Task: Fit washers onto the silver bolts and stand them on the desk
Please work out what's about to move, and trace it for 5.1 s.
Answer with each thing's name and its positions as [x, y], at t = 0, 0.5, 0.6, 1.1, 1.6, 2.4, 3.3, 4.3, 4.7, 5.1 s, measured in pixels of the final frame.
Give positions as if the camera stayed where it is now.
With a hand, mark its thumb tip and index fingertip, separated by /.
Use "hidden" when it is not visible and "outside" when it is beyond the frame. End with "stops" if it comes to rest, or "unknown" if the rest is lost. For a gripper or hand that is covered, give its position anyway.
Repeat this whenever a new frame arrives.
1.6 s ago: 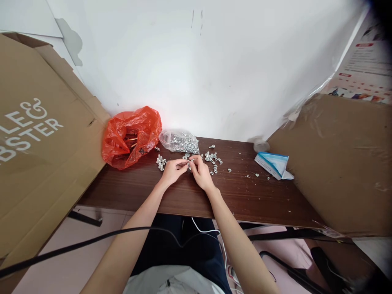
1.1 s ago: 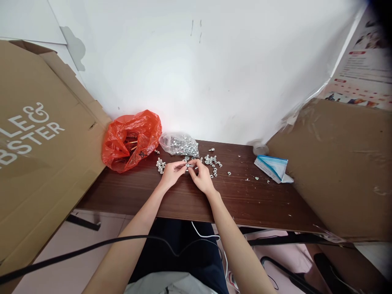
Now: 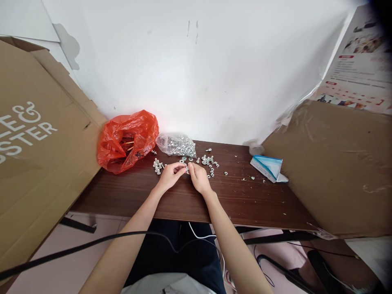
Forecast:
silver bolt: [187, 167] [188, 167] [188, 166] [185, 166] [185, 167] [185, 167] [184, 166] [212, 164] stops
right hand: [190, 164]/[190, 173] [190, 164]/[190, 173] [190, 164]/[190, 173] [188, 165]/[189, 171] [187, 165]/[191, 173] [188, 165]/[188, 169] [185, 168]/[186, 172] [214, 163]/[214, 162] [215, 166]/[211, 162] [212, 165]/[209, 159]

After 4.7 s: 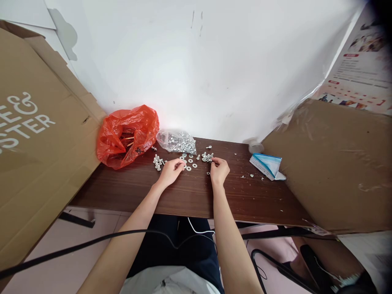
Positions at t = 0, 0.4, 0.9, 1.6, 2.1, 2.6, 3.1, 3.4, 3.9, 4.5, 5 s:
left hand: [184, 164]/[186, 166] [184, 165]/[186, 167] [184, 165]/[186, 167] [185, 165]/[186, 167] [185, 165]/[186, 167] [175, 164]/[182, 163] [163, 164]/[165, 152] [162, 165]/[163, 151] [162, 165]/[164, 153] [166, 165]/[171, 160] [169, 163]/[172, 162]
right hand: [215, 163]/[211, 159] [211, 162]/[209, 156] [210, 163]/[214, 150] [214, 166]/[211, 157] [214, 167]/[207, 164] [204, 163]/[196, 161] [188, 168]/[183, 166] stops

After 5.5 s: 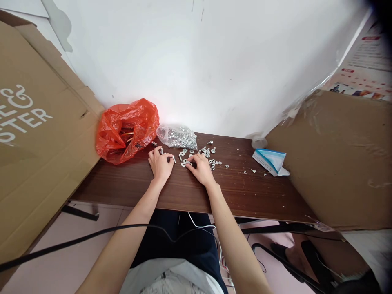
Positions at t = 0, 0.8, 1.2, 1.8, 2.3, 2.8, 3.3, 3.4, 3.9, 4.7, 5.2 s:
silver bolt: [174, 159] [181, 158] [181, 158] [182, 157] [183, 157] [185, 157] [186, 158] stops
silver washer: [187, 164] [183, 164] [184, 163] [184, 161] [184, 160] [187, 157] stops
left hand: [171, 158]/[173, 158] [179, 156]/[181, 154] [178, 156]/[179, 154] [181, 156]/[182, 156] [182, 155]/[182, 155] [185, 157]/[184, 160] [186, 159]/[186, 158] [186, 158]/[186, 158] [189, 163]/[189, 164] [187, 162]/[186, 162] [185, 163]/[189, 156]
right hand: [187, 163]/[188, 162] [183, 164]/[184, 162] [184, 163]/[185, 162] [184, 161]/[186, 160] [184, 162]/[185, 161] [189, 157]/[186, 157] [189, 158]/[187, 155] [188, 158]/[188, 154] [194, 154]/[192, 151] [189, 157]/[187, 156] [189, 157]/[191, 153]

